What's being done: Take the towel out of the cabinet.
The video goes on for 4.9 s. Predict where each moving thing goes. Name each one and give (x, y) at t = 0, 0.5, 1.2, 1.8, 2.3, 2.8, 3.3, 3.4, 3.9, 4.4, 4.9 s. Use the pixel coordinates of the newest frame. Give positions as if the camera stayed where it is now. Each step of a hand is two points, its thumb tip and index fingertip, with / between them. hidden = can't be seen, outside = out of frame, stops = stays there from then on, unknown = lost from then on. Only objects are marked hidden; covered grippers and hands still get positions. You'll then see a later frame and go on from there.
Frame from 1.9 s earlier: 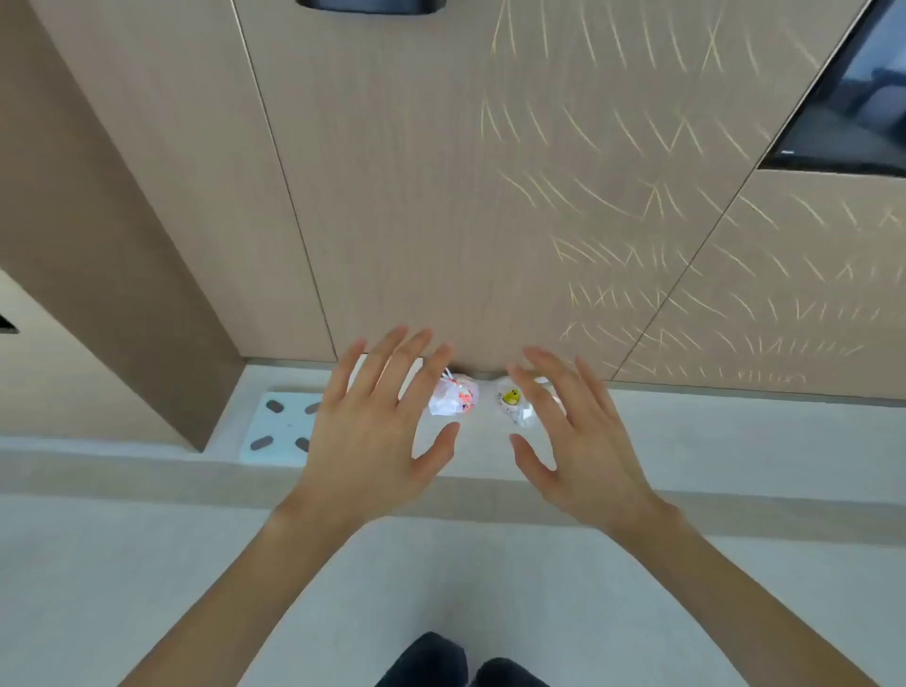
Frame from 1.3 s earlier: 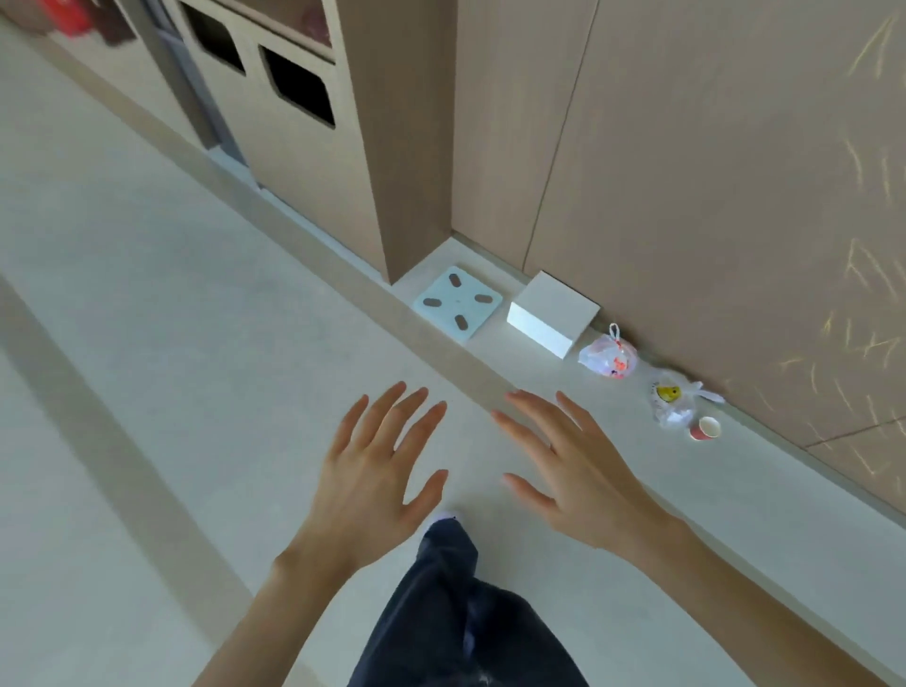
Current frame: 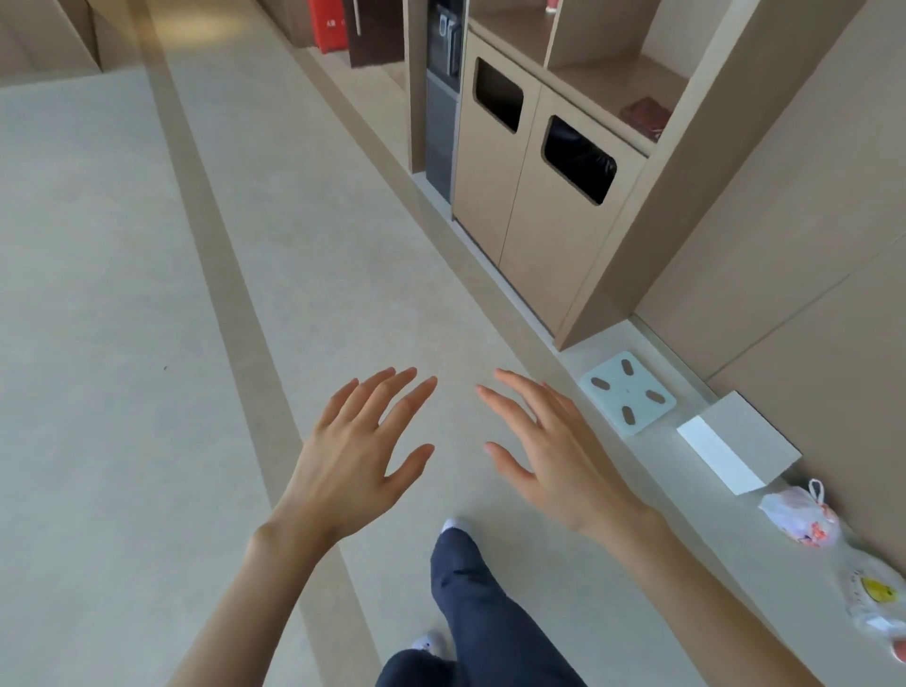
brown towel: (646, 118) (646, 118) (646, 118) (646, 118) (646, 118) (646, 118) (646, 118) (646, 118) (644, 107) (631, 115) (631, 106)
left hand: (429, 442)/(429, 381) (431, 261)/(433, 231) (358, 133)/(372, 124) (420, 107)/(435, 97) (498, 97)/(513, 85) (544, 79)/(563, 66) (578, 96)/(597, 88) (584, 101)/(603, 92) (591, 90)/(603, 96) stops
right hand: (488, 441)/(482, 387) (488, 265)/(487, 233) (411, 138)/(422, 119) (470, 126)/(484, 113) (545, 91)/(559, 81) (585, 82)/(601, 72) (623, 92)/(640, 87) (633, 99)/(651, 92) (622, 100)/(642, 106) (614, 104)/(640, 105) (611, 94)/(629, 98)

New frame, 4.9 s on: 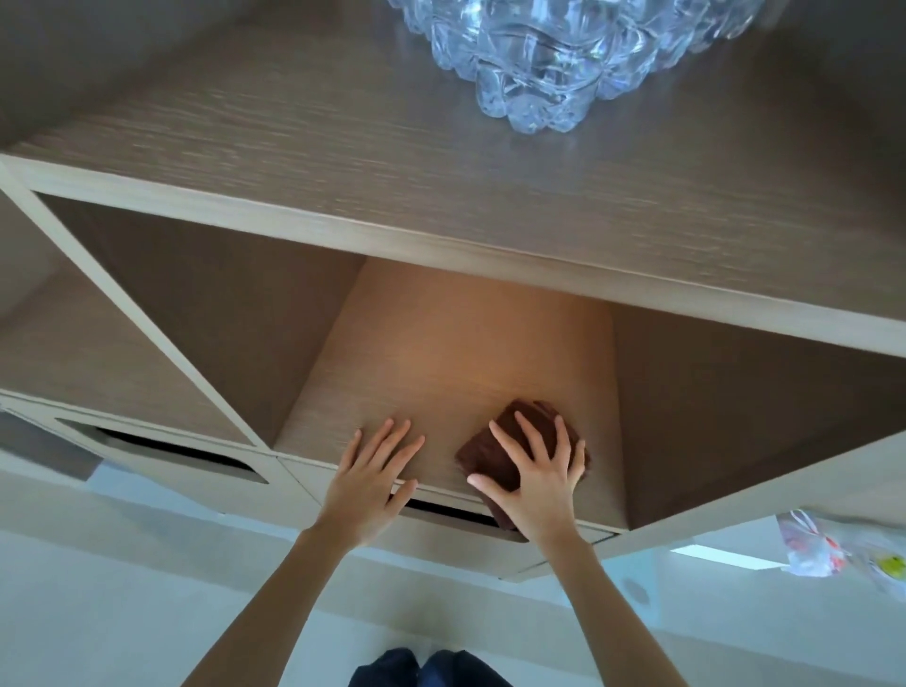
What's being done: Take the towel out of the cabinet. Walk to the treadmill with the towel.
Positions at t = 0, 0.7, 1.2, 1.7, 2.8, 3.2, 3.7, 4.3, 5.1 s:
brown towel: (518, 459) (499, 483) outside outside hidden hidden hidden hidden hidden
left hand: (414, 476)/(419, 434) (398, 489)/(420, 450) (418, 579)/(462, 569) outside unknown
right hand: (471, 471)/(490, 429) (472, 464)/(501, 442) (504, 678)/(540, 655) outside unknown

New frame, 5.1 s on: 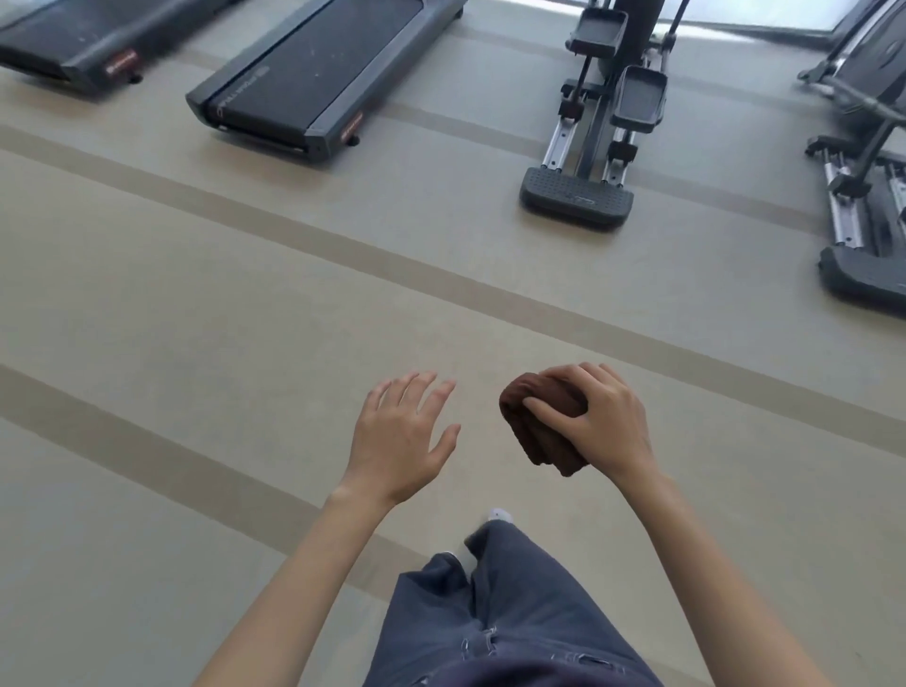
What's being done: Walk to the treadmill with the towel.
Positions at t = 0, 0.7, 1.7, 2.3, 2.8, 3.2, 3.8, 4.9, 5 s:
brown towel: (546, 421) (494, 193) (396, 49) outside outside outside outside outside outside
left hand: (450, 426)/(442, 389) (424, 219)/(419, 211) (342, 42)/(341, 51) outside outside outside outside outside (291, 4)/(284, 9)
right hand: (529, 399)/(540, 384) (480, 179)/(487, 175) (384, 38)/(392, 41) outside outside outside outside outside outside

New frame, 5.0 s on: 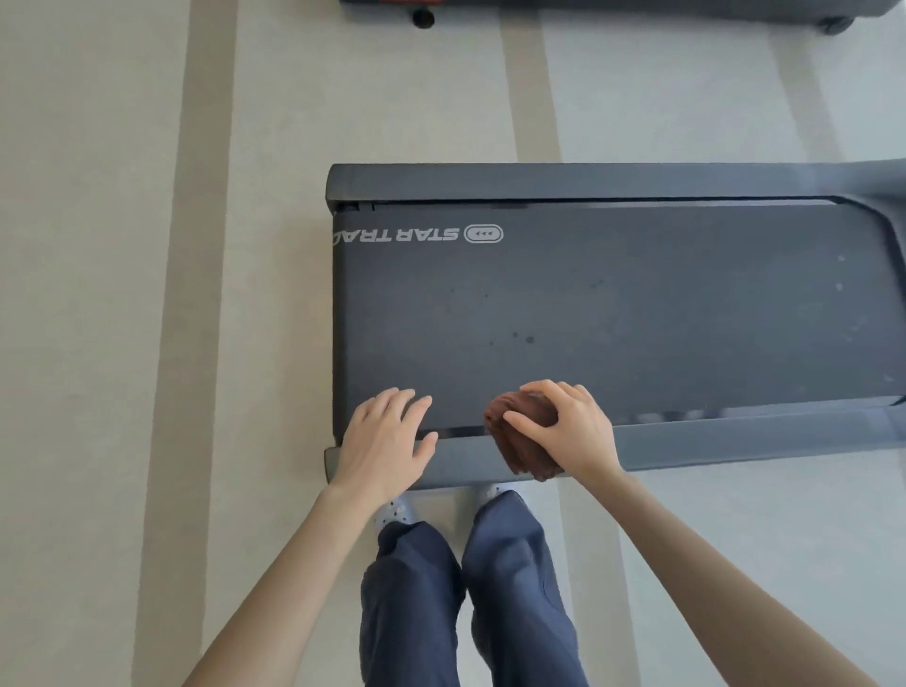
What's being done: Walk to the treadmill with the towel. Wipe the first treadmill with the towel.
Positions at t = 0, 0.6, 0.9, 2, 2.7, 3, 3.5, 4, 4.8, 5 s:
brown towel: (527, 432) (500, 387) (498, 343) (515, 361) (516, 348) (499, 387) (470, 321) (434, 378) (379, 342) (367, 321)
left hand: (430, 432)/(425, 397) (450, 385)/(447, 362) (450, 385)/(447, 360) (451, 384)/(447, 361) (452, 383)/(448, 359) (442, 385)/(438, 360) (377, 399)/(353, 378) (375, 402)/(354, 379) (349, 409)/(338, 390) (331, 412)/(321, 397)
right hand: (507, 410)/(519, 392) (483, 386)/(494, 370) (483, 333)/(493, 324) (493, 357)/(504, 343) (492, 341)/(503, 330) (477, 381)/(482, 371) (448, 315)/(457, 305) (412, 380)/(415, 367) (356, 347)/(357, 334) (339, 323)/(345, 310)

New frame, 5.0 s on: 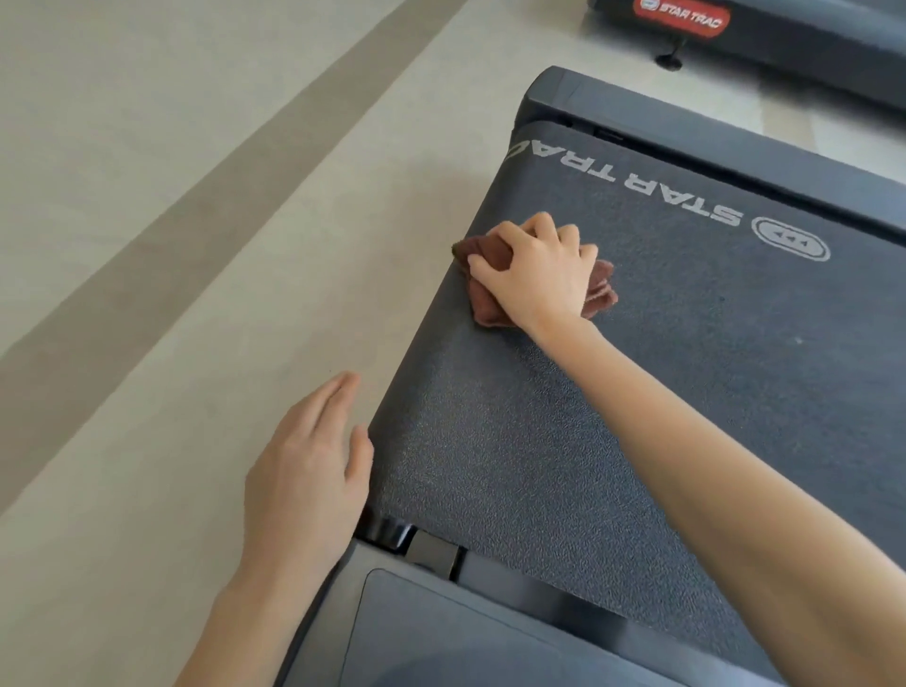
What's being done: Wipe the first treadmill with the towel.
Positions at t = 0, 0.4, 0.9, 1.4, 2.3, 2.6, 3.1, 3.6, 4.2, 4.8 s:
brown towel: (527, 279) (492, 500) (727, 524) (752, 396) outside outside outside outside outside outside
left hand: (359, 434)/(356, 384) (326, 453)/(360, 381) (602, 428)/(595, 360) (620, 437)/(605, 374) outside/(885, 560) outside/(897, 560) outside outside outside/(878, 469) outside/(870, 464)
right hand: (473, 253)/(492, 240) (433, 513)/(433, 476) (668, 488)/(675, 464) (707, 354)/(724, 346) outside outside outside outside outside outside

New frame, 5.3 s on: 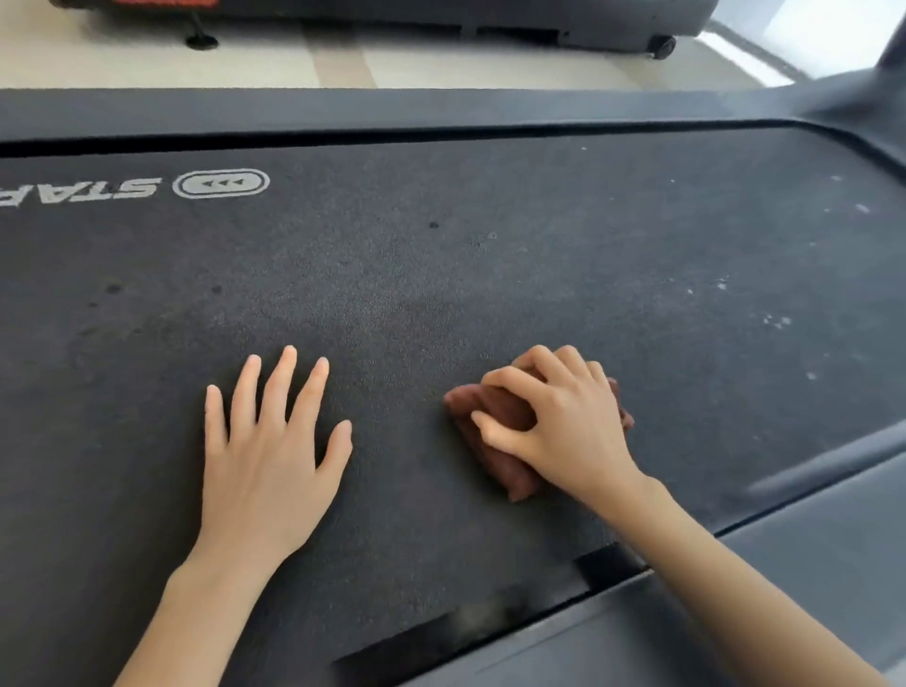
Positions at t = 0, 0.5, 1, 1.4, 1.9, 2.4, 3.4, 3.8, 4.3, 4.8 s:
brown towel: (527, 431) (676, 446) (709, 475) (792, 439) (708, 497) (856, 424) (814, 392) (799, 327) (811, 306) (781, 312)
left hand: (343, 426)/(316, 369) (560, 420)/(537, 346) (603, 467)/(574, 402) (603, 460)/(577, 397) (608, 467)/(573, 404) (633, 461)/(583, 394) (705, 395)/(673, 352) (700, 393)/(670, 355) (700, 386)/(650, 334) (698, 394)/(625, 336)
right hand: (476, 412)/(486, 392) (638, 413)/(643, 396) (668, 428)/(681, 416) (755, 396)/(773, 389) (666, 473)/(672, 448) (810, 392)/(822, 384) (776, 375)/(768, 358) (758, 295)/(772, 290) (778, 270)/(790, 270) (742, 282)/(749, 274)

